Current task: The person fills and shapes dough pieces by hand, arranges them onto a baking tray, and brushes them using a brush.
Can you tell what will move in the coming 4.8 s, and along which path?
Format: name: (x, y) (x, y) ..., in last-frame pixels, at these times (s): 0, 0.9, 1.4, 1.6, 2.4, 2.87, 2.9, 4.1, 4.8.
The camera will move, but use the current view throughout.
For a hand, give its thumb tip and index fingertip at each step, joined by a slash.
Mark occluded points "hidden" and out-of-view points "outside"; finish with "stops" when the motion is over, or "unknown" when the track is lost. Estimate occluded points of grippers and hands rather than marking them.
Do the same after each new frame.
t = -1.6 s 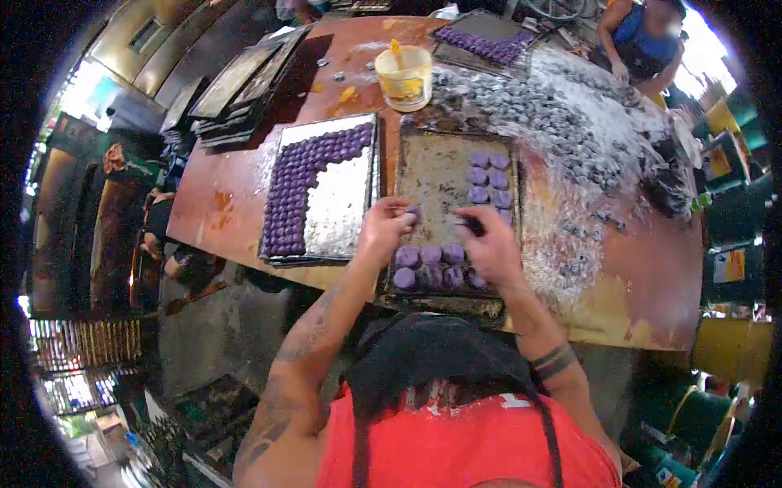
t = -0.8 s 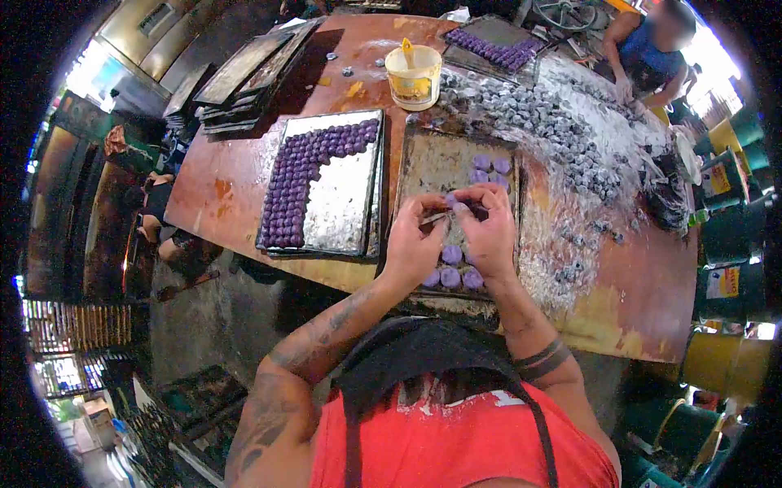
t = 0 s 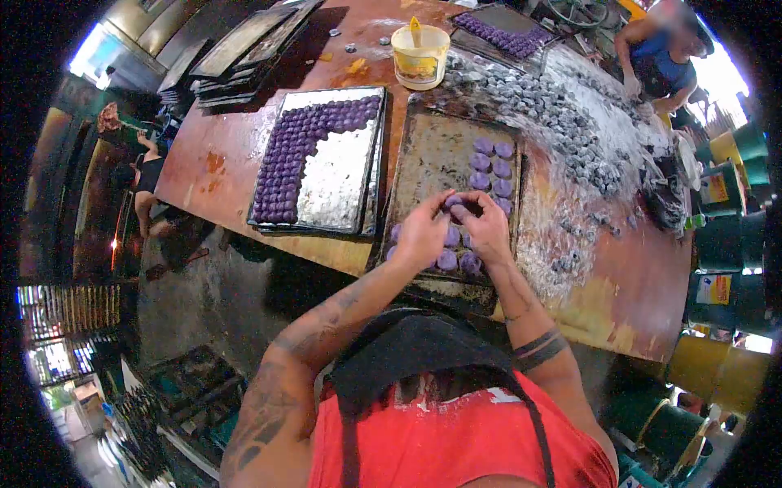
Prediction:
purple dough piece: hidden (566, 225) (444, 195) (452, 199) (465, 204) (451, 211) (453, 205) hidden hidden
purple dough piece: hidden hidden hidden hidden hidden hidden hidden (431, 192) (458, 179)
dark purple filling ball: hidden (285, 201) (440, 199) hidden hidden hidden hidden hidden hidden
left hand: (448, 218)/(443, 191) (298, 212)/(297, 207) (441, 195)/(443, 182) (452, 196)/(454, 183) (470, 207)/(468, 191) (440, 229)/(432, 203) (442, 231)/(434, 202) (426, 198)/(426, 184) (449, 187)/(444, 174)
right hand: (453, 210)/(457, 196) (564, 231)/(572, 220) (454, 210)/(450, 191) (457, 213)/(461, 191) (444, 215)/(452, 192) (452, 209)/(454, 204) (455, 203)/(458, 199) (449, 199)/(447, 179) (468, 183)/(470, 173)

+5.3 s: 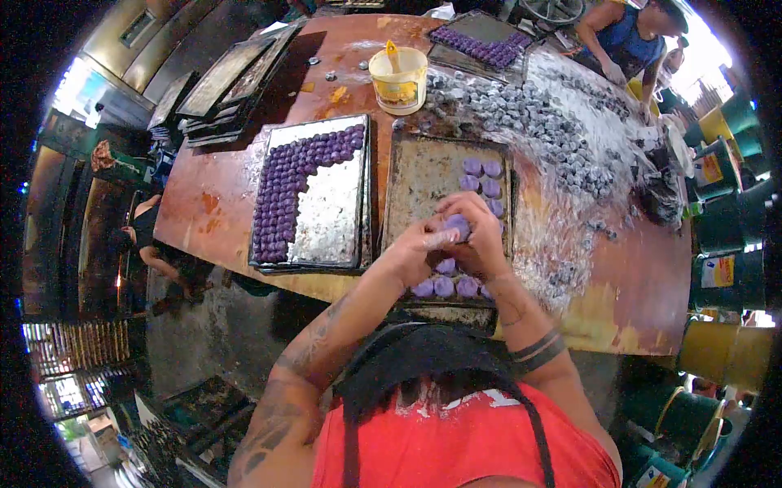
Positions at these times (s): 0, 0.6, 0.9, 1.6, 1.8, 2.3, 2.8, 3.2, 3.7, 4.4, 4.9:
purple dough piece: (455, 227) (449, 198) stops
purple dough piece: hidden hidden hidden hidden (424, 220) (442, 221) (449, 198) (465, 224) (449, 177) stops
purple dough piece: hidden hidden hidden hidden hidden hidden hidden hidden hidden (527, 214) (437, 218)
dark purple filling ball: hidden hidden hidden (310, 194) (394, 217) hidden hidden hidden hidden hidden hidden
dark purple filling ball: hidden hidden hidden hidden hidden hidden hidden hidden hidden (315, 177) (433, 219)
left hand: (455, 235)/(461, 227) (419, 232)/(418, 212) (412, 238)/(414, 229) (314, 194)/(309, 190) (391, 212)/(391, 201) (432, 226)/(435, 212) (450, 200)/(449, 188) (458, 223)/(458, 217) (419, 216)/(414, 200) (320, 178)/(319, 174) (431, 222)/(431, 210)
right hand: (436, 238)/(445, 207) (453, 200)/(458, 182) (473, 202)/(479, 185) (501, 246)/(499, 241) (420, 232)/(420, 215) (438, 233)/(442, 222) (466, 215)/(459, 193) (447, 231)/(459, 214) (450, 178)/(452, 165) (518, 216)/(519, 204) (442, 222)/(443, 198)

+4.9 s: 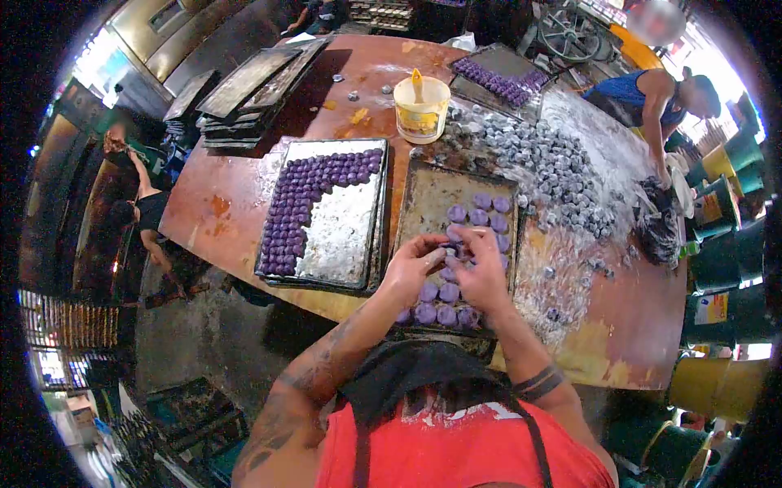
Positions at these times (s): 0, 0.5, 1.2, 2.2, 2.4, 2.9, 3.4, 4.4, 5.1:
purple dough piece: (450, 250) (470, 232) (454, 230) (462, 196) stops
purple dough piece: hidden hidden hidden (546, 237) (565, 259) (446, 241) (475, 248) (434, 258) (429, 271)
dark purple filling ball: hidden hidden hidden (337, 180) (317, 177) hidden hidden hidden hidden
left hand: (444, 253)/(444, 242) (464, 248)/(460, 232) (449, 237)/(443, 227) (338, 186)/(335, 176) (325, 183)/(320, 178) (438, 244)/(440, 231) (459, 250)/(461, 240) (437, 267)/(431, 249) (343, 252)/(337, 242)
right hand: (454, 254)/(458, 232) (479, 240)/(480, 226) (452, 245)/(460, 233) (542, 237)/(544, 222) (563, 258)/(569, 247) (457, 252)/(452, 234) (466, 251)/(470, 242) (434, 272)/(438, 255) (492, 272)/(495, 255)

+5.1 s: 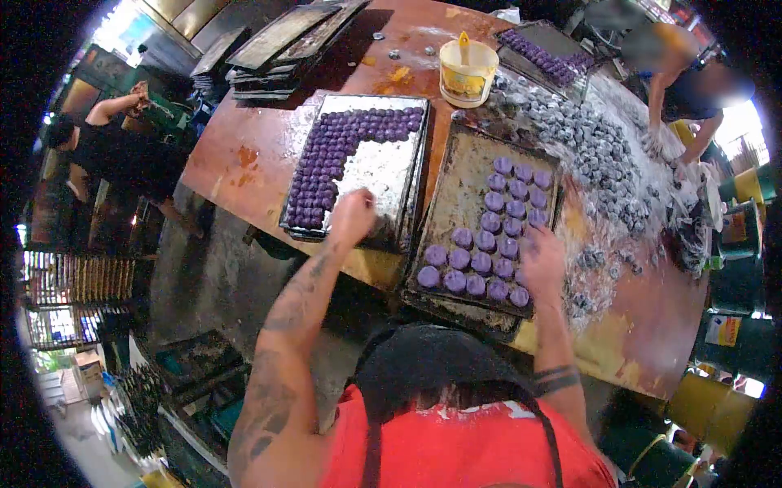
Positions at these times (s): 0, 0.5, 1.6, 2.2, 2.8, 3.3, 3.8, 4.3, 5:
purple dough piece: hidden (566, 272) (531, 227) (493, 228) (437, 231) stops
purple dough piece: hidden hidden hidden hidden hidden hidden (490, 225) (520, 221) (507, 230)
dark purple filling ball: (368, 199) (434, 197) hidden hidden hidden hidden hidden hidden hidden
dark purple filling ball: hidden hidden hidden hidden hidden (320, 189) (480, 222) hidden hidden
left hand: (375, 209)/(369, 198) (435, 200)/(438, 191) (518, 218)/(519, 208) (497, 224)/(503, 217) (410, 231)/(398, 206) (328, 196)/(322, 192) (482, 227)/(485, 210) (509, 220)/(512, 215) (510, 233)/(515, 228)
right hand: (528, 246)/(533, 229) (568, 279)/(573, 273) (525, 223)/(527, 211) (477, 233)/(485, 207) (442, 235)/(448, 223) (552, 261)/(556, 245) (498, 237)/(501, 216) (515, 223)/(514, 213) (496, 245)/(498, 215)

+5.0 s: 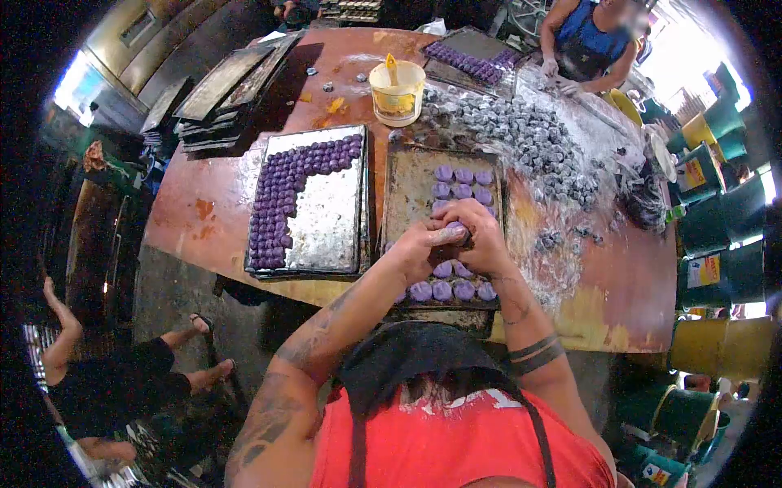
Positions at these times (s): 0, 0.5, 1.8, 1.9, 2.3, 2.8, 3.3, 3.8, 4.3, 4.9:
purple dough piece: (456, 231) (425, 224) hidden hidden hidden hidden hidden (419, 228) stops
purple dough piece: hidden hidden (435, 237) (444, 234) (451, 209) (449, 221) (417, 227) (393, 251) (396, 230) (396, 230)
purple dough piece: hidden hidden hidden hidden hidden hidden hidden hidden (545, 262) (430, 229)
dark purple filling ball: hidden hidden hidden hidden hidden hidden hidden hidden (286, 217) (423, 229)
left hand: (458, 232)/(463, 227) (415, 237)/(396, 216) (435, 231)/(439, 227) (437, 231)/(439, 225) (442, 211)/(439, 203) (449, 217)/(450, 210) (408, 235)/(402, 224) (350, 256)/(348, 246) (296, 221)/(287, 215) (425, 225)/(421, 215)
right hand: (448, 247)/(443, 218) (427, 223)/(427, 212) (447, 236)/(441, 224) (448, 235)/(446, 220) (448, 218)/(449, 202) (441, 231)/(436, 204) (419, 244)/(423, 227) (401, 252)/(397, 229) (542, 260)/(552, 242) (444, 236)/(442, 216)

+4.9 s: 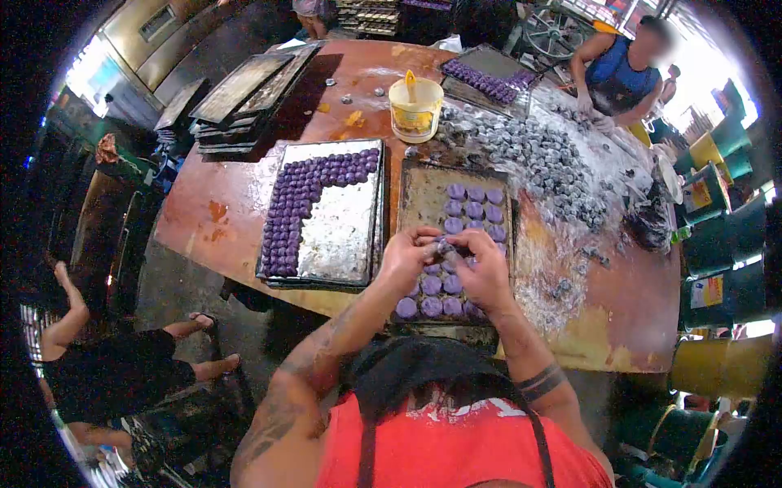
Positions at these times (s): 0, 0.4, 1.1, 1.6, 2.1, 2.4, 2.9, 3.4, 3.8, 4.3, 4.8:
purple dough piece: (444, 246) (464, 249) (468, 242) (443, 238) (432, 225) (432, 225) (432, 225) (432, 225) (432, 225) (432, 225) hidden
purple dough piece: hidden hidden hidden hidden hidden (562, 287) (454, 247) (464, 234) (458, 216) (453, 235) (410, 221)
dark purple filling ball: hidden hidden hidden hidden hidden (301, 205) (450, 248) hidden hidden hidden hidden
left hand: (439, 243)/(436, 233) (461, 251)/(461, 237) (474, 247)/(475, 232) (433, 245)/(428, 234) (371, 224)/(373, 222) (303, 211)/(306, 205) (451, 246)/(450, 237) (463, 237)/(459, 227) (455, 221)/(451, 211) (447, 237)/(446, 234) (357, 235)/(353, 226)
right hand: (458, 255)/(457, 235) (467, 261)/(464, 243) (453, 253)/(455, 225) (441, 241)/(446, 233) (438, 235)/(441, 222) (558, 284)/(567, 276) (466, 252)/(468, 241) (468, 240)/(467, 233) (467, 235)/(467, 214) (439, 250)/(450, 232) (408, 227)/(415, 204)

